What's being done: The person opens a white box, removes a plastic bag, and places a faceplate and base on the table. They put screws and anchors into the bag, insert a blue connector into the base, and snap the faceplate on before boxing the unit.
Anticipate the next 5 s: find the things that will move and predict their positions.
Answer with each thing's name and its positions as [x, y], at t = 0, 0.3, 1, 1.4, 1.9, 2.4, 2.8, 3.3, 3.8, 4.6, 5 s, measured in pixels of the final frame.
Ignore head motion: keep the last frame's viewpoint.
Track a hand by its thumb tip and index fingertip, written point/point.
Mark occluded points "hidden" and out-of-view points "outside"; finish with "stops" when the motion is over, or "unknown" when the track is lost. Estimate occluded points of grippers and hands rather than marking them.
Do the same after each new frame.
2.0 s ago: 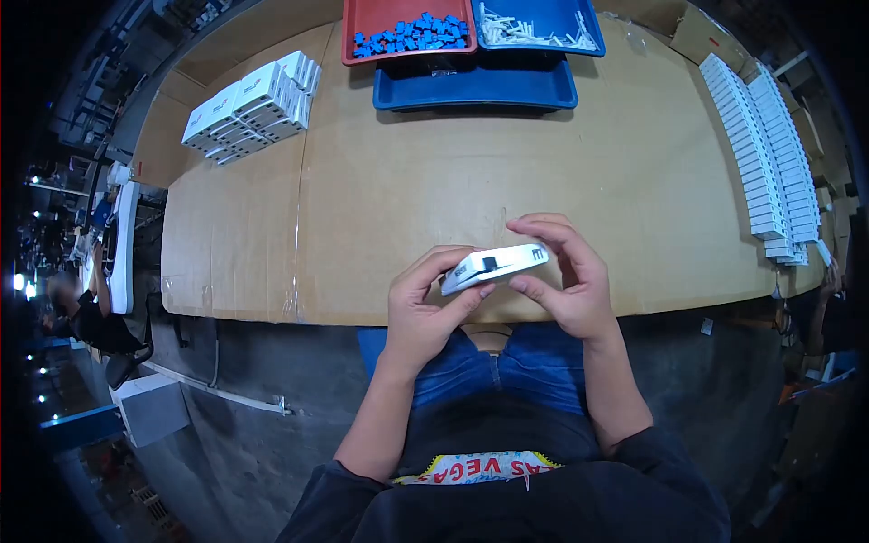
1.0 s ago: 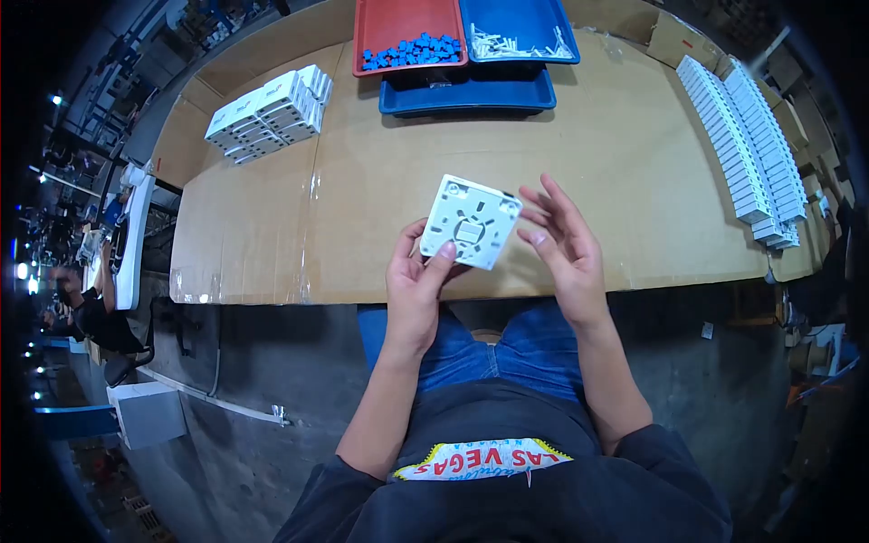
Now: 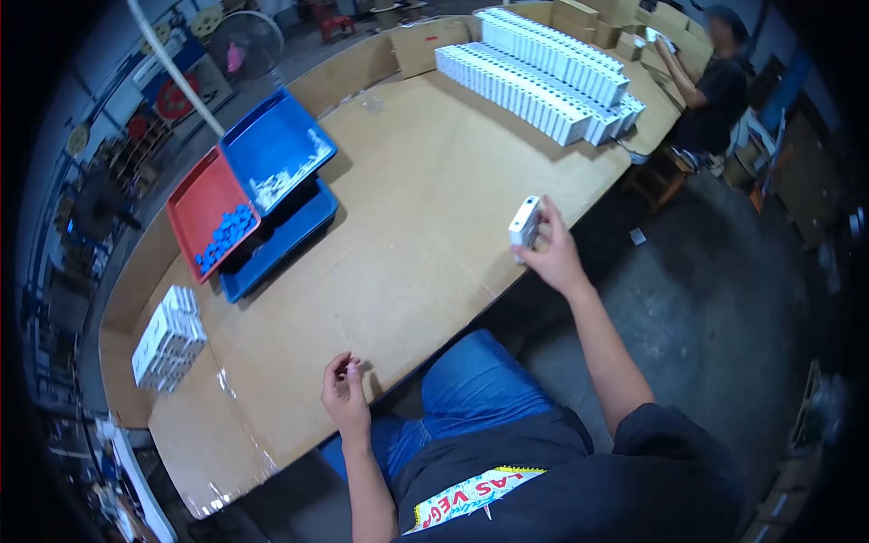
white square faceplate unit: [524, 224] [586, 154] [581, 131] [583, 135] [574, 133] stops
white square faceplate unit: hidden hidden hidden hidden hidden hidden hidden [152, 320] [154, 319] [98, 313] [156, 271]
left hand: [352, 365]/[348, 354] [357, 355]/[350, 346] [358, 351]/[353, 344] [361, 349]/[353, 341] [347, 356]/[338, 349] [234, 420]/[226, 414] [215, 433]/[204, 430] stops
right hand: [517, 247]/[544, 199] [567, 166]/[600, 145] [566, 140]/[585, 136] [567, 143]/[584, 139] [569, 131]/[583, 126] [352, 182]/[349, 176] [153, 287]/[151, 280] [144, 327]/[148, 314] [150, 337]/[155, 323] [101, 307]/[95, 293] [151, 247]/[146, 241]

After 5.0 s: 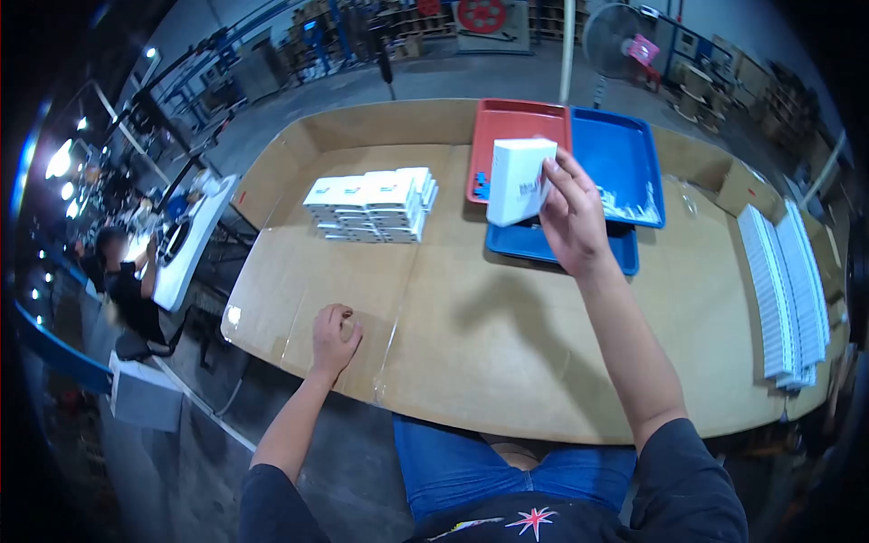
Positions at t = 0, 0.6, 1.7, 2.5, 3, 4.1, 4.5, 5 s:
white square faceplate unit: [520, 181] [611, 370] [562, 411] [564, 400] [560, 389] [544, 390] [536, 385] [527, 376]
left hand: [357, 325]/[349, 313] [539, 367]/[542, 350] [551, 400]/[570, 395] [560, 389]/[572, 388] [555, 378]/[570, 377] [541, 381]/[550, 371] [541, 383]/[524, 348] [533, 374]/[515, 342]
right hand: [550, 163]/[537, 146] [640, 319]/[605, 332] [553, 452]/[572, 388] [561, 439]/[574, 374] [566, 422]/[568, 364] [565, 416]/[553, 368] [549, 397]/[543, 373] [536, 402]/[536, 370]

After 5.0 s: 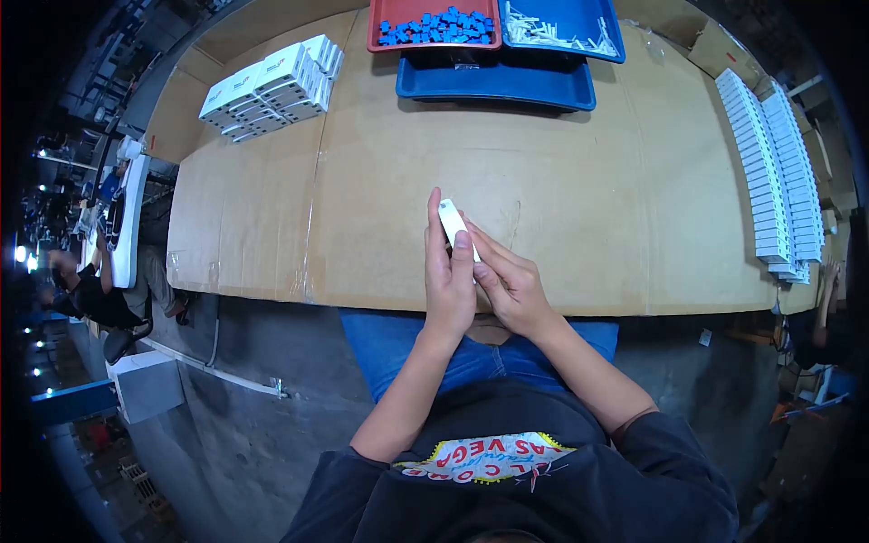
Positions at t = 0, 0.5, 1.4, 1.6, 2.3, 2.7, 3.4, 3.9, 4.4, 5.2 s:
white square faceplate unit: [458, 235] [454, 244] [459, 253] [462, 253] [463, 253] [454, 269] [443, 284] [441, 244] [469, 265] [477, 270]
left hand: [462, 230]/[436, 193] [456, 242]/[435, 199] [457, 256]/[441, 209] [460, 259]/[445, 209] [483, 275]/[438, 207] [460, 291]/[439, 227] [429, 314]/[429, 236] [415, 262]/[429, 200] [430, 234]/[483, 224] [450, 245]/[495, 240]
right hand: [472, 267]/[466, 226] [475, 267]/[464, 227] [478, 276]/[470, 239] [484, 275]/[476, 238] [469, 268]/[469, 228] [456, 281]/[456, 238] [455, 292]/[445, 245] [467, 284]/[465, 232] [462, 300]/[451, 229] [485, 313]/[478, 230]

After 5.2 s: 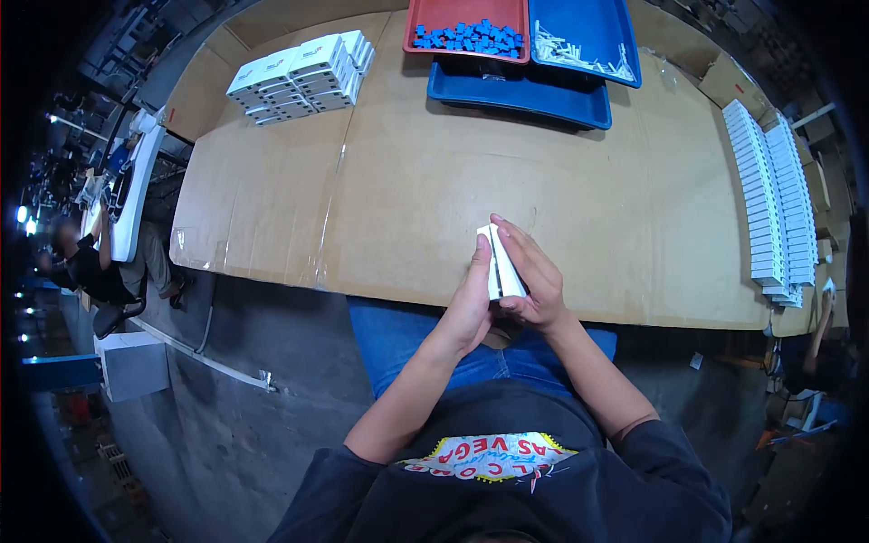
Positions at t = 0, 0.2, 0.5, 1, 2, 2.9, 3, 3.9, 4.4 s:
white square faceplate unit: [500, 263] [517, 245] [483, 249] [473, 248] [481, 247] [477, 252] [478, 252] [483, 252] [489, 251]
left hand: [476, 238]/[515, 239] [522, 263]/[495, 214] [489, 240]/[471, 210] [461, 231]/[477, 224] [480, 239]/[485, 231] [473, 245]/[487, 242] [473, 246]/[488, 244] [497, 262]/[465, 206] [472, 241]/[471, 209]
right hand: [509, 301]/[504, 225] [562, 268]/[516, 212] [527, 256]/[505, 218] [494, 279]/[487, 240] [501, 273]/[495, 237] [497, 280]/[495, 243] [498, 282]/[495, 245] [513, 253]/[498, 236] [495, 270]/[498, 228]

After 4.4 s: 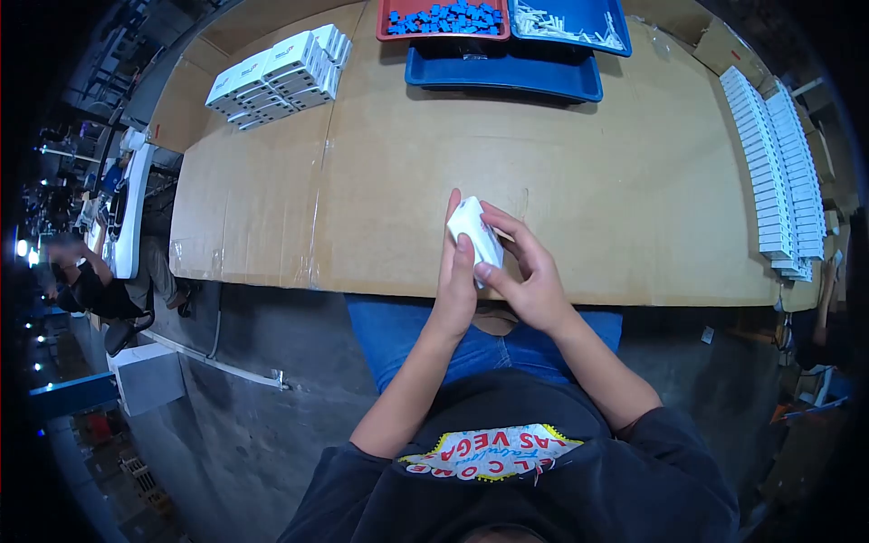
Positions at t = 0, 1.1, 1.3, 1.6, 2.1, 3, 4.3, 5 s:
white square faceplate unit: [475, 240] [452, 257] [464, 269] [474, 281] [464, 293] [464, 283] [467, 257] [480, 270]
left hand: [455, 232]/[456, 196] [441, 277]/[442, 208] [435, 299]/[453, 221] [453, 325]/[458, 225] [477, 333]/[446, 243] [467, 321]/[449, 238] [421, 239]/[465, 212] [439, 239]/[489, 230]
right hand: [482, 260]/[483, 215] [500, 233]/[478, 223] [498, 246]/[465, 250] [503, 255]/[473, 258] [481, 300]/[473, 266] [468, 292]/[465, 251] [472, 307]/[474, 229] [470, 318]/[470, 232]

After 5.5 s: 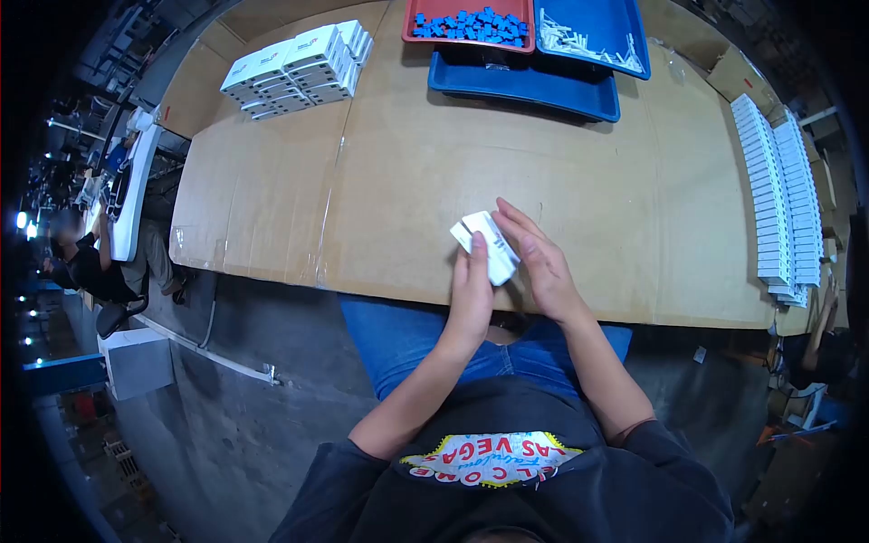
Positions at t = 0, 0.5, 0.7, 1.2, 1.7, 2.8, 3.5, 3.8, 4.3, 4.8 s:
white square faceplate unit: [485, 247] [473, 241] [476, 240] [478, 241] [465, 234] [475, 249] [479, 262] [473, 257] [488, 264] [487, 258]
left hand: [469, 234]/[492, 224] [460, 228]/[474, 220] [469, 227]/[477, 218] [469, 227]/[485, 225] [459, 224]/[467, 208] [443, 241]/[455, 197] [445, 261]/[463, 204] [446, 255]/[453, 202] [458, 291]/[464, 203] [485, 281]/[466, 204]
right hand: [518, 244]/[499, 213] [494, 270]/[491, 229] [497, 267]/[494, 232] [500, 268]/[495, 235] [495, 262]/[483, 229] [475, 282]/[487, 234] [487, 284]/[495, 239] [487, 281]/[485, 236] [520, 240]/[482, 237] [518, 237]/[490, 237]

